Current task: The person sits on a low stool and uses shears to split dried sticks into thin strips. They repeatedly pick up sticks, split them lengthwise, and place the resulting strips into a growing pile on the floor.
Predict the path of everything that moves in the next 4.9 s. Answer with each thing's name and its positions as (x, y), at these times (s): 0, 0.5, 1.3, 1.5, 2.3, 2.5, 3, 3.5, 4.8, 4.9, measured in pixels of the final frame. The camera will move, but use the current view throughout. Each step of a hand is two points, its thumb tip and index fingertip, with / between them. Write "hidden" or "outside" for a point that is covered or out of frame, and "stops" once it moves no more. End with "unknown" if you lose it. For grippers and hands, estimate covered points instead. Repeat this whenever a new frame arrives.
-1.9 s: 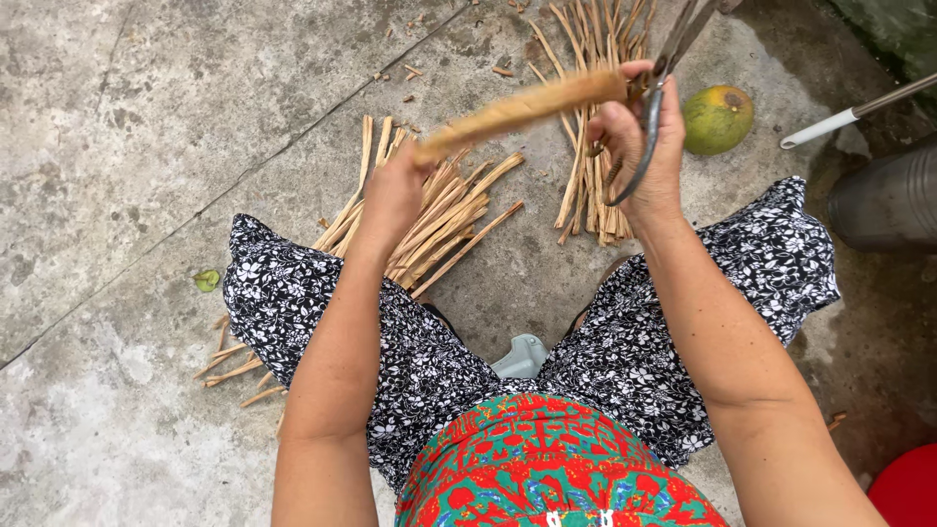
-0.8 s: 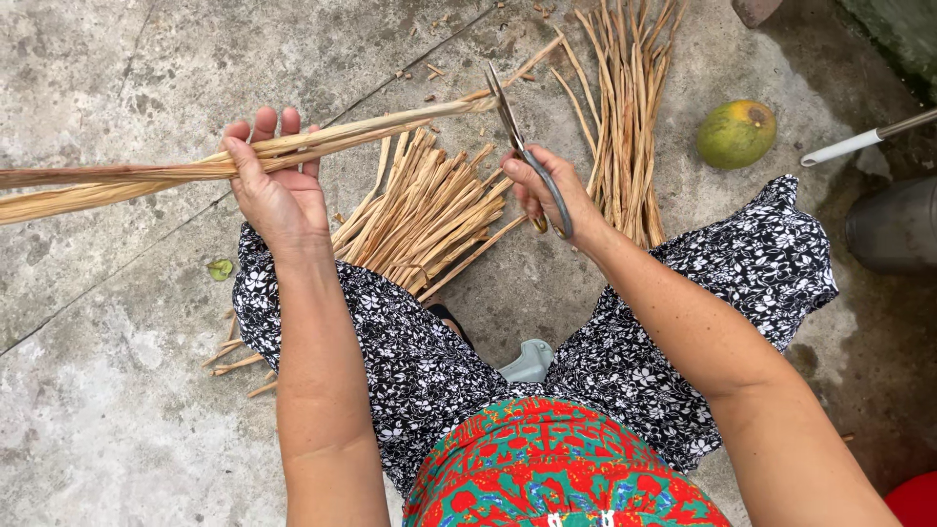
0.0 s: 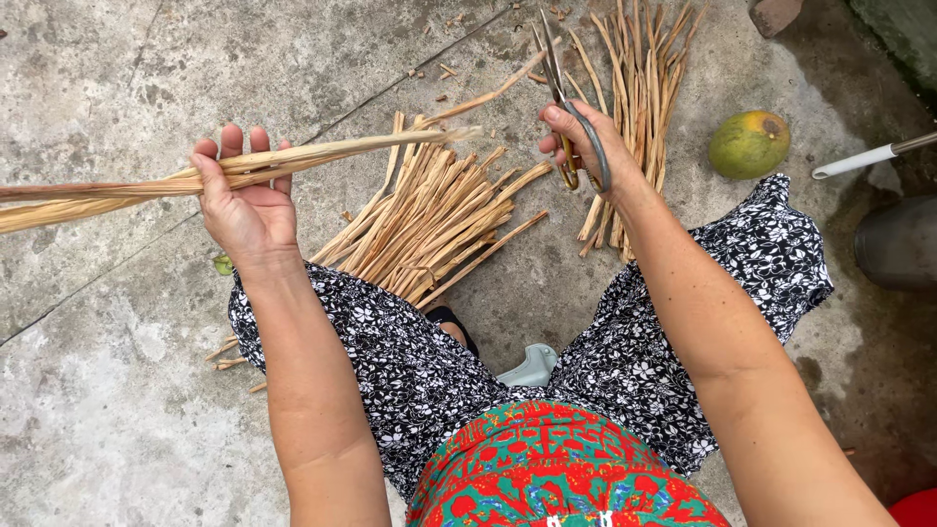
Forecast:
metal shears: (562, 102) (583, 118) (535, 198) (637, 136) (671, 175) (683, 169) (684, 152) (673, 136) (681, 129) (687, 132)
small bunch of dried stalks: (234, 171) (197, 144) (448, 174) (624, 105) hidden hidden hidden hidden hidden hidden
small bunch of dried stalks: hidden hidden hidden hidden hidden hidden hidden (447, 202) (538, 218) (538, 217)
left hand: (192, 162)/(207, 146) (224, 145)/(214, 128) (493, 181)/(503, 162) (458, 150)/(452, 112) (412, 207)/(406, 191) (428, 215)/(426, 209) (438, 216)/(430, 208) (470, 202)/(457, 192) (566, 205)/(568, 204) (564, 204)/(573, 201)
right hand: (544, 108)/(541, 116) (552, 123)/(568, 112) (531, 220)/(536, 188) (603, 146)/(631, 130) (652, 183)/(691, 174) (660, 175)/(696, 166) (648, 154)/(674, 152) (643, 159)/(661, 145) (632, 158)/(658, 128) (638, 157)/(663, 128)

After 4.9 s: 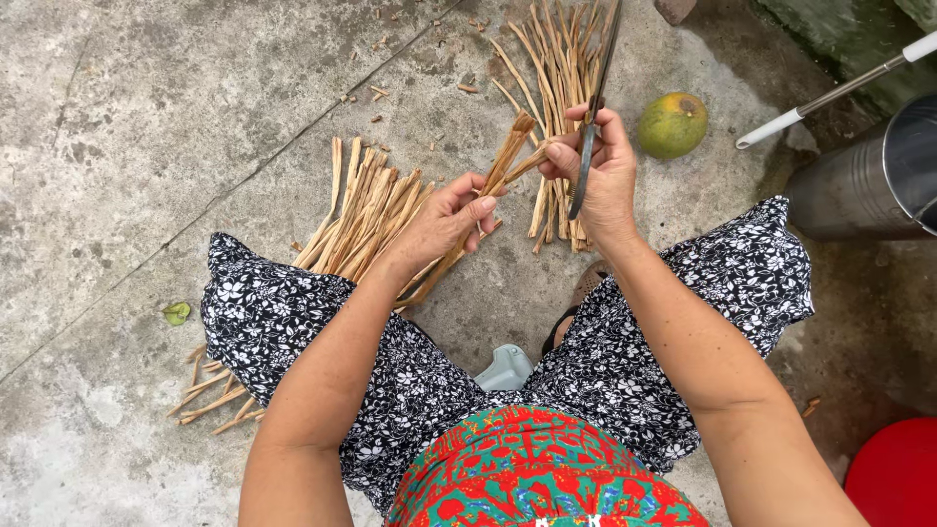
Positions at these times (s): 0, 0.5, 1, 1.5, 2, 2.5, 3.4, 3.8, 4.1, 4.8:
metal shears: (591, 117) (531, 159) (515, 159) (531, 147) (514, 162) (510, 164) (462, 211) (542, 149) (637, 113) (599, 202)
small bunch of dried stalks: (471, 217) (415, 187) (408, 192) (399, 190) (417, 209) (414, 209) (430, 249) (403, 195) (506, 51) (587, 146)
left hand: (493, 200)/(503, 197) (427, 172)/(436, 171) (426, 179)/(431, 183) (416, 181)/(421, 184) (435, 197)/(451, 203) (435, 196)/(448, 209) (470, 230)/(469, 216) (405, 211)/(403, 204) (256, 147)/(224, 120) (341, 189)/(333, 175)
right hand: (552, 146)/(571, 116) (511, 198)/(520, 157) (497, 201)/(507, 167) (508, 180)/(517, 157) (503, 205)/(503, 162) (502, 202)/(507, 180) (490, 222)/(472, 191) (548, 167)/(537, 144) (604, 125)/(627, 109) (587, 202)/(606, 202)

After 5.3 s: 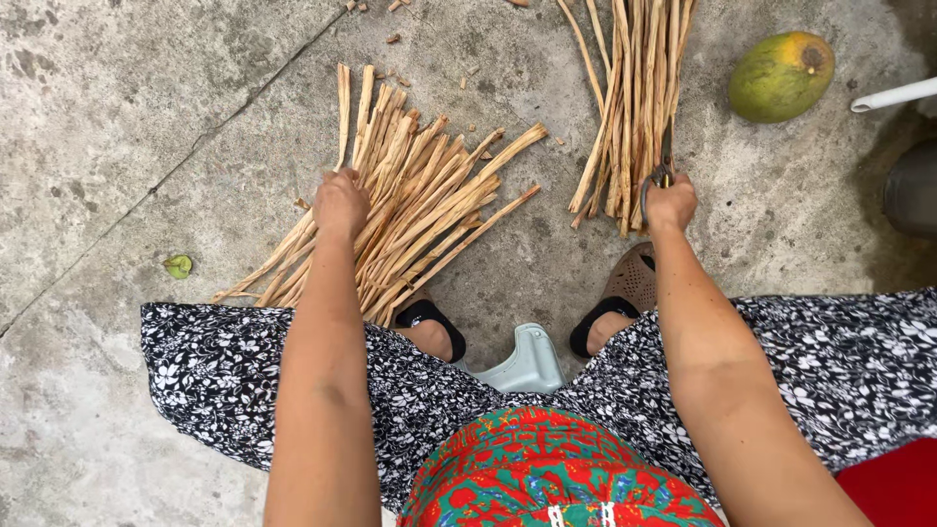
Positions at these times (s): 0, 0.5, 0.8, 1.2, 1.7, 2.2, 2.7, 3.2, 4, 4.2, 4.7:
metal shears: (663, 170) (680, 169) (686, 167) (704, 170) (718, 140) (600, 211) (702, 107) (917, 99) (822, 168) (868, 167) (796, 158)
small bunch of dried stalks: hidden hidden (357, 189) (352, 195) (324, 169) (454, 236) (383, 215) (352, 216) (555, 258) (568, 263) (577, 258)
left hand: (367, 186)/(355, 168) (364, 181)/(346, 180) (379, 196)/(356, 182) (372, 183)/(356, 162) (349, 140)/(344, 105) (489, 238)/(502, 194) (429, 221)/(424, 198) (378, 174)/(369, 167) (590, 256)/(597, 235) (602, 264)/(610, 245) (607, 257)/(618, 229)
right hand: (643, 174)/(664, 174) (653, 171)/(671, 175) (657, 168)/(676, 169) (670, 172)/(695, 173) (676, 147)/(693, 134) (565, 226)/(569, 215) (647, 134)/(686, 106) (824, 109)/(877, 97) (711, 205)/(781, 168) (755, 198)/(819, 162) (705, 197)/(757, 159)

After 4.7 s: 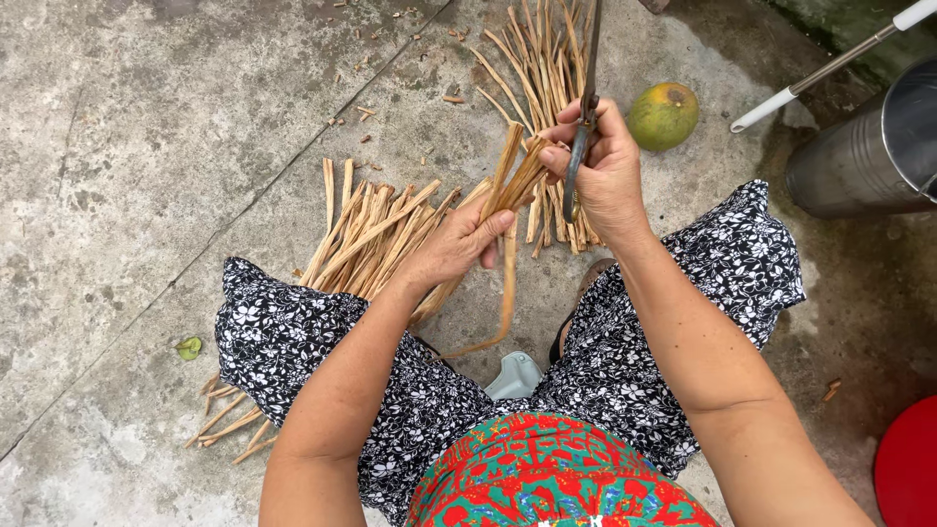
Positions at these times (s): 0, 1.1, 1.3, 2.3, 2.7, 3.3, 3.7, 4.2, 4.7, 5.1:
metal shears: (587, 111) (515, 163) (513, 164) (537, 136) (551, 118) (548, 121) (569, 103) (545, 118) (703, 63) (614, 89)
small bunch of dried stalks: (486, 220) (397, 206) (398, 208) (412, 224) (442, 230) (465, 240) (458, 221) (478, 218) (466, 187) (491, 198)
left hand: (508, 217)/(520, 205) (420, 175)/(434, 188) (426, 181)/(439, 194) (442, 188)/(463, 198) (481, 215)/(489, 221) (497, 232)/(510, 222) (484, 210)/(497, 198) (492, 215)/(485, 185) (432, 222)/(419, 193) (497, 239)/(476, 164)
right hand: (546, 149)/(568, 119) (502, 213)/(509, 155) (500, 214)/(504, 161) (507, 181)/(520, 136) (515, 169)/(529, 124) (511, 169)/(527, 122) (527, 140)/(549, 99) (494, 163)/(520, 125) (630, 75)/(665, 52) (550, 115)/(577, 86)

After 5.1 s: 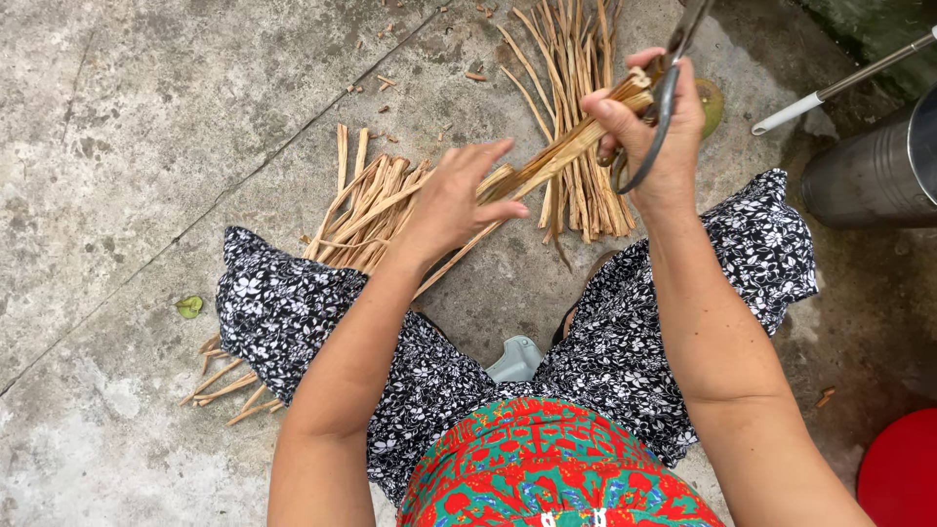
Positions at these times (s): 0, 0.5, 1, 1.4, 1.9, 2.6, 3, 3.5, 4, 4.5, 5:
metal shears: (668, 73) (754, 49) (614, 101) (494, 179) (498, 151) (525, 173) (496, 164) (511, 147) (503, 163) (496, 146) (508, 158)
small bunch of dried stalks: (527, 176) (526, 117) (220, 129) (252, 128) (281, 129) (164, 142) (182, 142) (174, 149) (144, 168) (129, 191) (277, 167)
left hand: (527, 219)/(512, 141) (497, 149)/(507, 157) (149, 104)/(164, 79) (209, 99)/(231, 79) (269, 101)/(295, 84) (59, 164)/(52, 140) (95, 151)/(92, 130) (89, 163)/(85, 139) (38, 183)/(32, 164) (22, 220)/(23, 199) (294, 146)/(302, 127)
right hand: (598, 95)/(629, 68) (676, 63)/(705, 24) (583, 119)/(580, 102) (478, 205)/(475, 191) (483, 169)/(476, 175) (509, 187)/(499, 187) (482, 185)/(477, 174) (494, 165)/(489, 165) (496, 166)/(482, 174) (484, 153)/(480, 168) (474, 184)/(490, 149)

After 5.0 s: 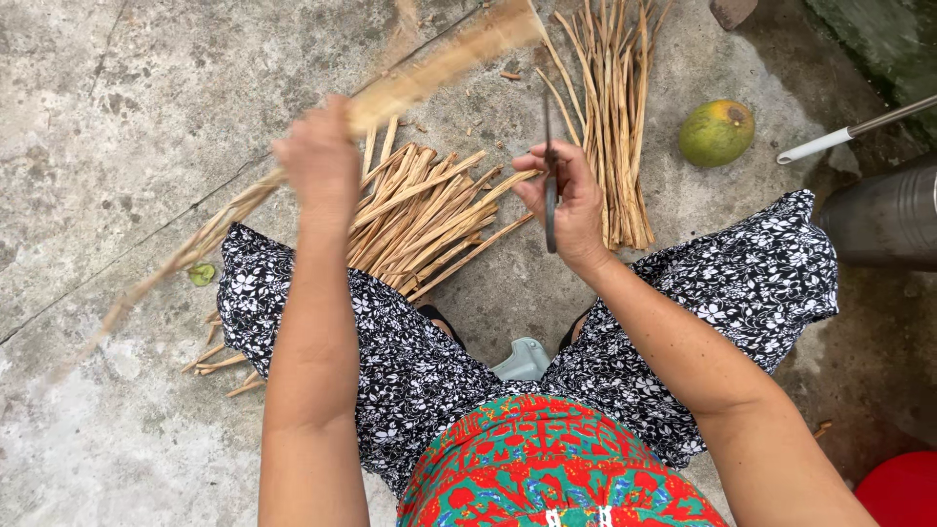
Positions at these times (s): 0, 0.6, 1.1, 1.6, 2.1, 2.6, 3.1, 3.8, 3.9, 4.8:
metal shears: (550, 161) (510, 199) (548, 192) (638, 188) (627, 193) (641, 189) (658, 165) (644, 101) (653, 94) (701, 118)
small bunch of dried stalks: (315, 146) (396, 165) (397, 134) (628, 142) (624, 150) hidden hidden hidden hidden hidden
small bunch of dried stalks: hidden hidden hidden hidden hidden hidden (378, 223) (427, 135) (459, 153) (537, 207)
left hand: (333, 127)/(343, 109) (461, 178)/(477, 178) (457, 131)/(461, 126) (430, 111)/(427, 99) (353, 173)/(347, 162) (385, 207)/(380, 204) (384, 202)/(377, 217) (447, 120)/(463, 134) (474, 149)/(492, 165) (533, 240)/(528, 206)
right hand: (514, 184)/(533, 151) (492, 233)/(498, 203) (524, 205)/(529, 181) (619, 192)/(635, 183) (603, 205)/(641, 186) (615, 198)/(649, 178) (627, 173)/(653, 157) (603, 125)/(619, 107) (612, 128)/(625, 102) (629, 137)/(658, 105)

